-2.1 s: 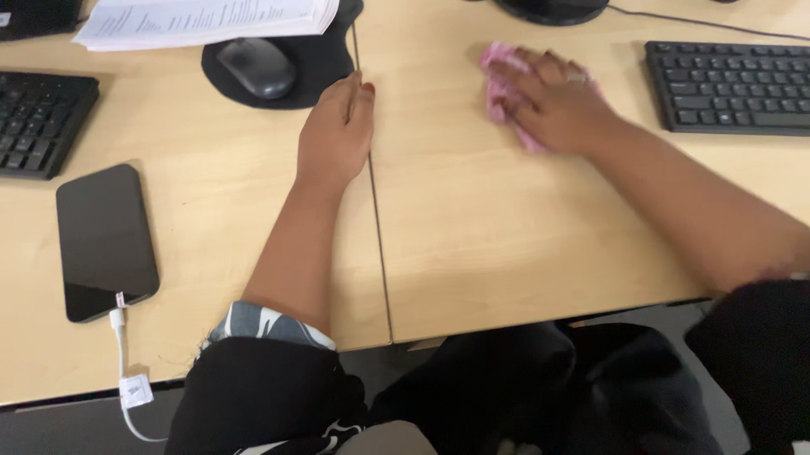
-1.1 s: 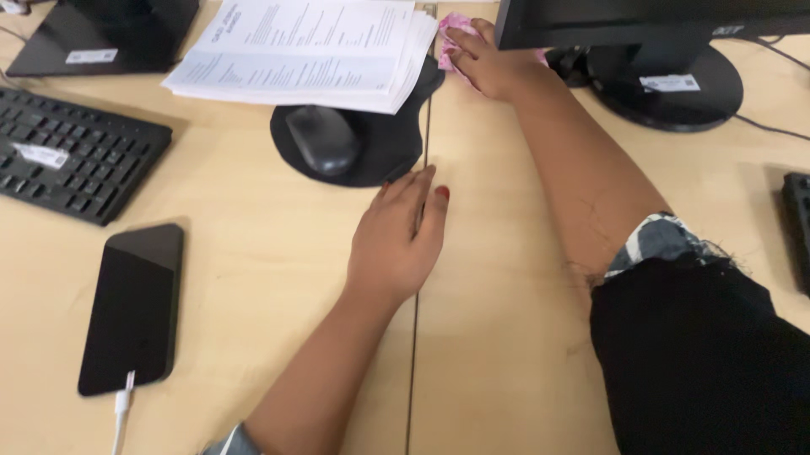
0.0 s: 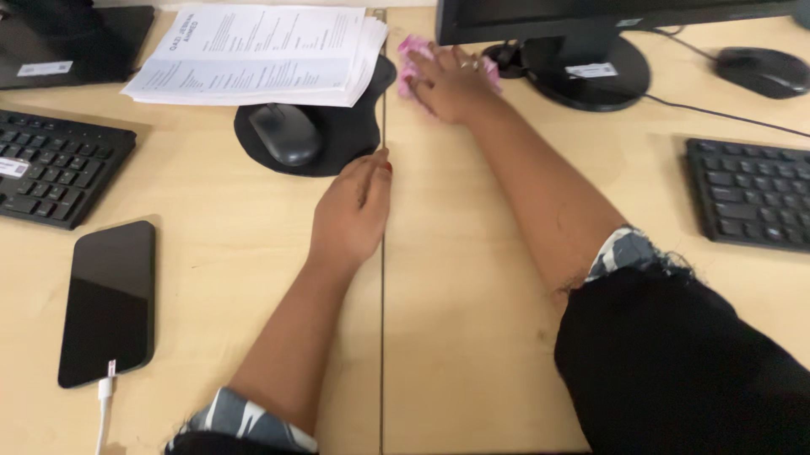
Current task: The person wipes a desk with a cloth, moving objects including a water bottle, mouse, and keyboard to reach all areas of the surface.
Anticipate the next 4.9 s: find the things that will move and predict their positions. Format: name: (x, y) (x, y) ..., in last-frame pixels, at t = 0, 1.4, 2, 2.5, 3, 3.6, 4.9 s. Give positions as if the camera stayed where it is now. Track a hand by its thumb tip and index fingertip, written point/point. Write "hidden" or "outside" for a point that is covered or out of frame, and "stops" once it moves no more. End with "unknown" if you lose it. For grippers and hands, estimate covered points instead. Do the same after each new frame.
pink cloth: (437, 71) (494, 243) (488, 182) (480, 333) (690, 268) (453, 306) (384, 229)
left hand: (381, 170)/(386, 159) (386, 173)/(375, 152) (382, 164)/(380, 150) (376, 166)/(376, 157) (431, 157)/(421, 148) (424, 133)/(425, 145) (196, 253)/(206, 229)
right hand: (412, 82)/(410, 48) (464, 259)/(451, 202) (450, 194)/(450, 147) (448, 361)/(427, 290) (639, 271)/(651, 220) (406, 306)/(426, 247) (347, 240)/(355, 193)

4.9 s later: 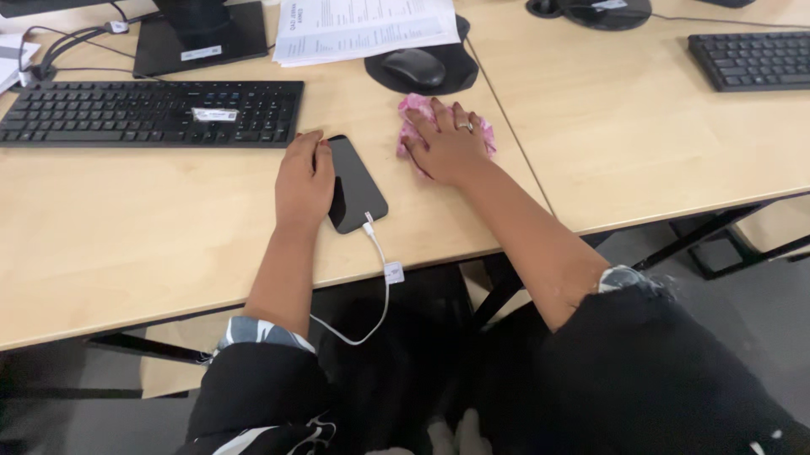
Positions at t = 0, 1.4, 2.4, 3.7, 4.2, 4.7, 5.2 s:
pink cloth: (439, 133) (531, 182) (410, 137) (394, 193) (482, 143) (455, 138) (452, 142)
black smartphone: (351, 185) (347, 183) (342, 173) (296, 178) (282, 191) stops
left hand: (323, 142)/(320, 131) (346, 176)/(327, 158) (368, 184)/(357, 161) (332, 193)/(330, 171) (387, 161)/(390, 160) unknown
right hand: (412, 144)/(413, 109) (505, 194)/(501, 154) (382, 148)/(379, 115) (377, 212)/(359, 179) (455, 155)/(448, 120) (430, 153)/(421, 118) (426, 154)/(420, 122)

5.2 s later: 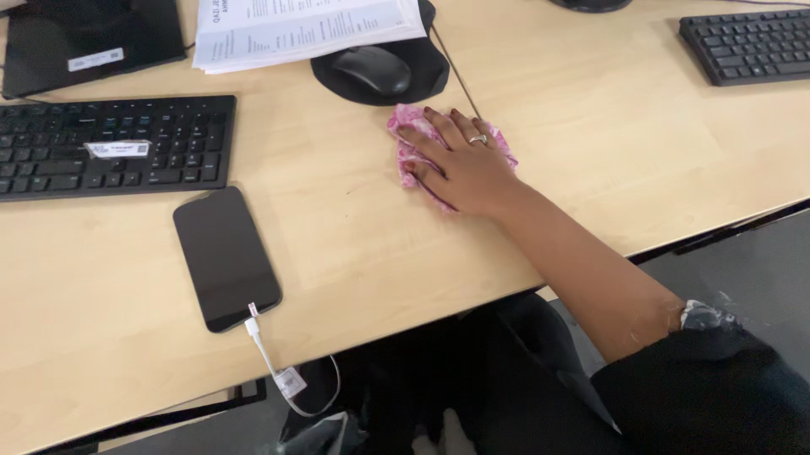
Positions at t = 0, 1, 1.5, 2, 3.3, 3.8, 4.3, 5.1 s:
pink cloth: (443, 154) (402, 148) (393, 142) (340, 148) (380, 132) (378, 126) (340, 132) (355, 139)
stack of printed resume papers: (310, 25) (324, 14) outside (527, 92) (591, 99) stops
black wired mouse: (371, 70) (371, 70) (371, 70) (371, 70) (369, 61) (373, 59) (313, 56) (176, 49)
black mouse pad: (385, 66) (385, 66) (385, 66) (385, 66) (373, 33) (381, 29) (418, 37) (219, 53)
left hand: outside/(568, 423) (297, 31)/(288, 26) (318, 10)/outside (494, 97)/(474, 64) (374, 45)/(318, 65) (375, 42)/(324, 50) (413, 35)/(354, 32) (170, 29)/(174, 28)
right hand: (412, 170)/(401, 129) (366, 177)/(354, 143) (354, 173)/(346, 142) (327, 179)/(310, 149) (323, 187)/(306, 123) (336, 184)/(320, 121) (341, 171)/(326, 127) (330, 165)/(307, 128)

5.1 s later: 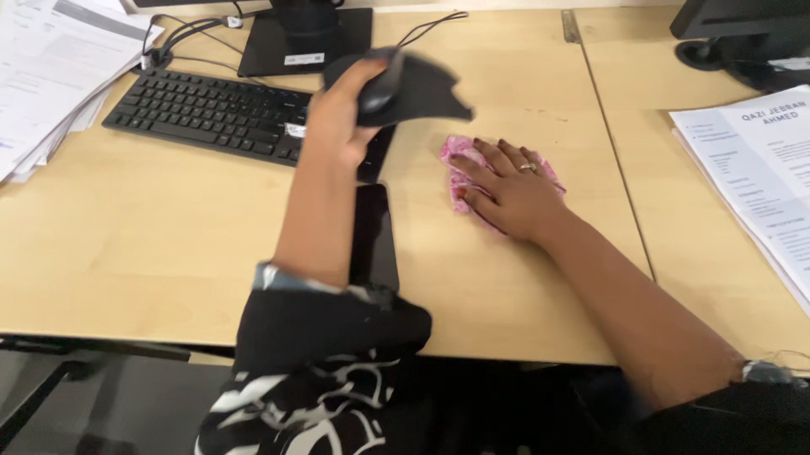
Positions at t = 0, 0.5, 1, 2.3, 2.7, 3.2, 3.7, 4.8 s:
pink cloth: (491, 179) (483, 128) (551, 68) (486, 47) (500, 92) (573, 49) (442, 51) (471, 58)
black wired mouse: (376, 83) (297, 90) (288, 85) (309, 124) (330, 131) stops
black mouse pad: (402, 88) (326, 102) (314, 91) (325, 132) (340, 133) stops
left hand: (376, 67)/(376, 65) (299, 78)/(285, 76) (271, 79)/(285, 75) (323, 121)/(228, 112) (471, 147)/(461, 148) (448, 159)/(440, 145) (431, 168)/(438, 141) (458, 145)/(442, 135)
right hand: (461, 198)/(451, 160) (461, 147)/(450, 109) (517, 64)/(537, 46) (459, 54)/(463, 32) (495, 108)/(478, 82) (540, 54)/(548, 35) (420, 63)/(414, 43) (451, 70)/(446, 46)

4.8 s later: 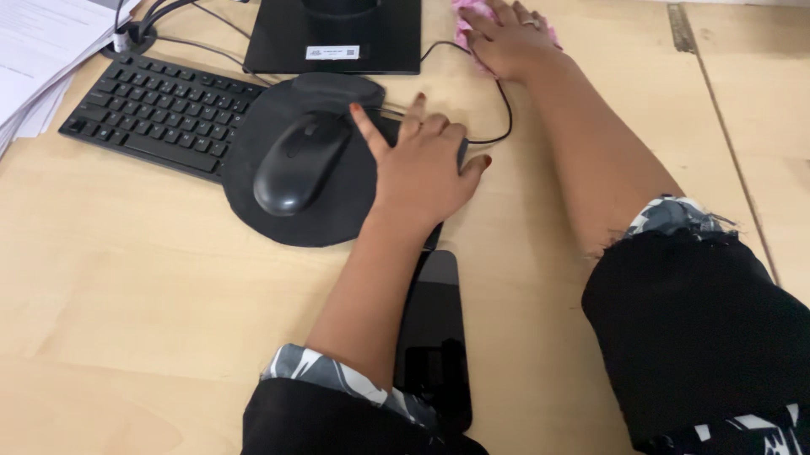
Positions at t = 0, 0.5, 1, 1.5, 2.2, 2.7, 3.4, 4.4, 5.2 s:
pink cloth: (496, 30) (498, 44) (545, 56) (494, 76) (495, 193) (665, 146) (471, 184) (394, 289) (392, 408)
black smartphone: (433, 339) (433, 339) (433, 339) (433, 339) (433, 339) (433, 339) (433, 339) (272, 288) (321, 302)
black wired mouse: (301, 162) (301, 162) (301, 162) (269, 285) (178, 319) stops
black keyboard with white sticker: (240, 139) (240, 139) (240, 139) (240, 139) (240, 139) (193, 147) (103, 188) stops
left hand: (478, 161)/(456, 144) (474, 146)/(479, 128) (492, 153)/(507, 155) (332, 122)/(334, 98) (345, 149)/(347, 109) (408, 173)/(426, 158) (428, 220)/(398, 176) (289, 298)/(242, 233) (343, 304)/(291, 232)
right hand: (470, 45)/(465, 11) (487, 64)/(478, 50) (534, 54)/(523, 45) (477, 71)/(462, 49) (465, 205)/(449, 158) (618, 158)/(629, 104) (445, 207)/(431, 157) (344, 332)/(335, 263) outside/(342, 401)

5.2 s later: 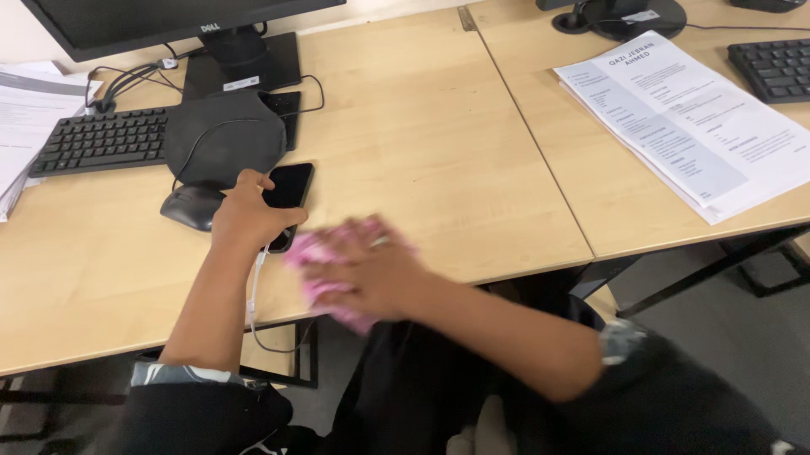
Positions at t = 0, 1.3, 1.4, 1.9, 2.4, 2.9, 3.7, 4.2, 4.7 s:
pink cloth: (342, 269) (498, 135) (512, 150) (433, 247) (478, 195) (461, 134) (476, 134) (394, 87) (376, 68)
left hand: (302, 220)/(262, 187) (381, 171)/(359, 150) (381, 171)/(360, 151) (389, 172)/(370, 149) (376, 168)/(354, 144) (371, 159)/(349, 138) (377, 155)/(354, 133) (385, 161)/(362, 138) (386, 160)/(363, 138)
right hand: (324, 308)/(311, 278) (473, 147)/(479, 114) (483, 162)/(491, 127) (393, 251)/(395, 206) (456, 208)/(453, 170) (439, 144)/(448, 110) (467, 157)/(456, 141) (374, 96)/(379, 71) (357, 79)/(361, 58)

